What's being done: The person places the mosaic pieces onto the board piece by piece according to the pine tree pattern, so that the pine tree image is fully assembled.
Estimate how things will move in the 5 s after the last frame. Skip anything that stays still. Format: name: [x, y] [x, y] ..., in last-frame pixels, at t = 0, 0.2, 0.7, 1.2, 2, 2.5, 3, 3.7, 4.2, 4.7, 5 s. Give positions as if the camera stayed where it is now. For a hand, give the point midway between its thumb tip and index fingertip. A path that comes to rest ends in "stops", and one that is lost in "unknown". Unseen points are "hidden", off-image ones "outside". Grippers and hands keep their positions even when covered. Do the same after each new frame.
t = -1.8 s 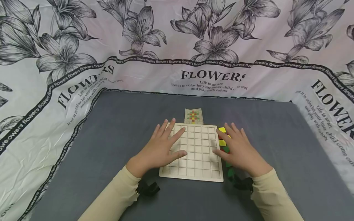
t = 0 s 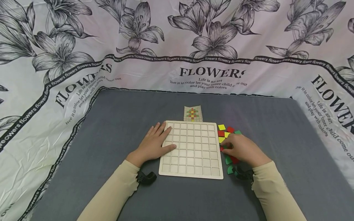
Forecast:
red triangle piece: [222, 149] [222, 149] [222, 148] [221, 145] [201, 130] [192, 127] stops
right hand: [223, 149] [223, 149] [224, 149] [225, 147] [202, 133] [194, 129] [192, 128] [192, 128] [195, 125] [208, 130] [216, 134]

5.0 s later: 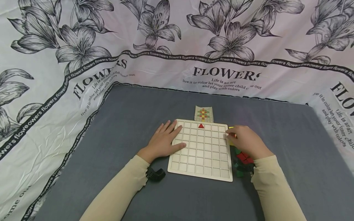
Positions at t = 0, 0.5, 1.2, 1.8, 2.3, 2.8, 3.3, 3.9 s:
red square piece: [232, 135] [232, 135] [232, 135] [231, 135] [232, 133] [218, 133] [203, 132] [200, 131]
right hand: [228, 136] [236, 146] [234, 137] [231, 136] [232, 135] [218, 134] [203, 134] [201, 134]

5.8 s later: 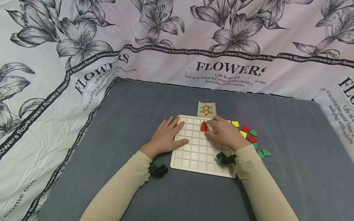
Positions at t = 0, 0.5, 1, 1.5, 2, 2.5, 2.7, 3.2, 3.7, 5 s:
green quarter-circle piece: [247, 142] [247, 142] [247, 142] [247, 142] [247, 142] [246, 143] [246, 144] [245, 145] [244, 147] [218, 130]
right hand: [208, 129] [217, 132] [228, 135] [238, 142] [242, 147] [240, 151] [240, 149] [244, 152] [246, 152] [219, 133]

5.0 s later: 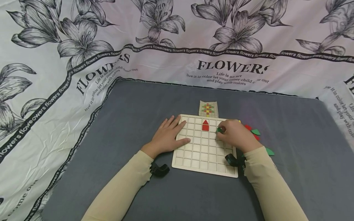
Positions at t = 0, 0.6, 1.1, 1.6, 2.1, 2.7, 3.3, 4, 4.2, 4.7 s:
green quarter-circle piece: [220, 130] [214, 127] stops
green quarter-circle piece: [256, 132] [256, 132] [256, 132] [256, 132] [256, 132] [256, 132] [256, 132] [256, 129] [255, 127] [241, 123]
right hand: [221, 132] [215, 129] [213, 129] [214, 129] [227, 125] [244, 124] [257, 130] [258, 130] [256, 128] [241, 123]

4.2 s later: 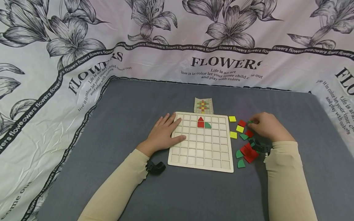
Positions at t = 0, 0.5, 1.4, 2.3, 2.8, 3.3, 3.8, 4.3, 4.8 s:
green quarter-circle piece: [249, 123] [235, 119] [206, 120] [194, 123] stops
right hand: [250, 124] [236, 119] [209, 118] [197, 122] [197, 123] [196, 124] [198, 124] [212, 123] [226, 123]

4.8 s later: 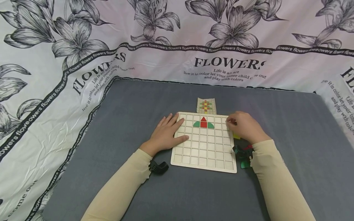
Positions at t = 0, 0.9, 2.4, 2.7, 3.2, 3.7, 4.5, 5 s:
yellow square piece: hidden [235, 121] [208, 128] [203, 131] stops
right hand: [229, 123] [236, 122] [213, 131] [207, 135] [205, 137] [205, 134] [209, 135] [228, 125]

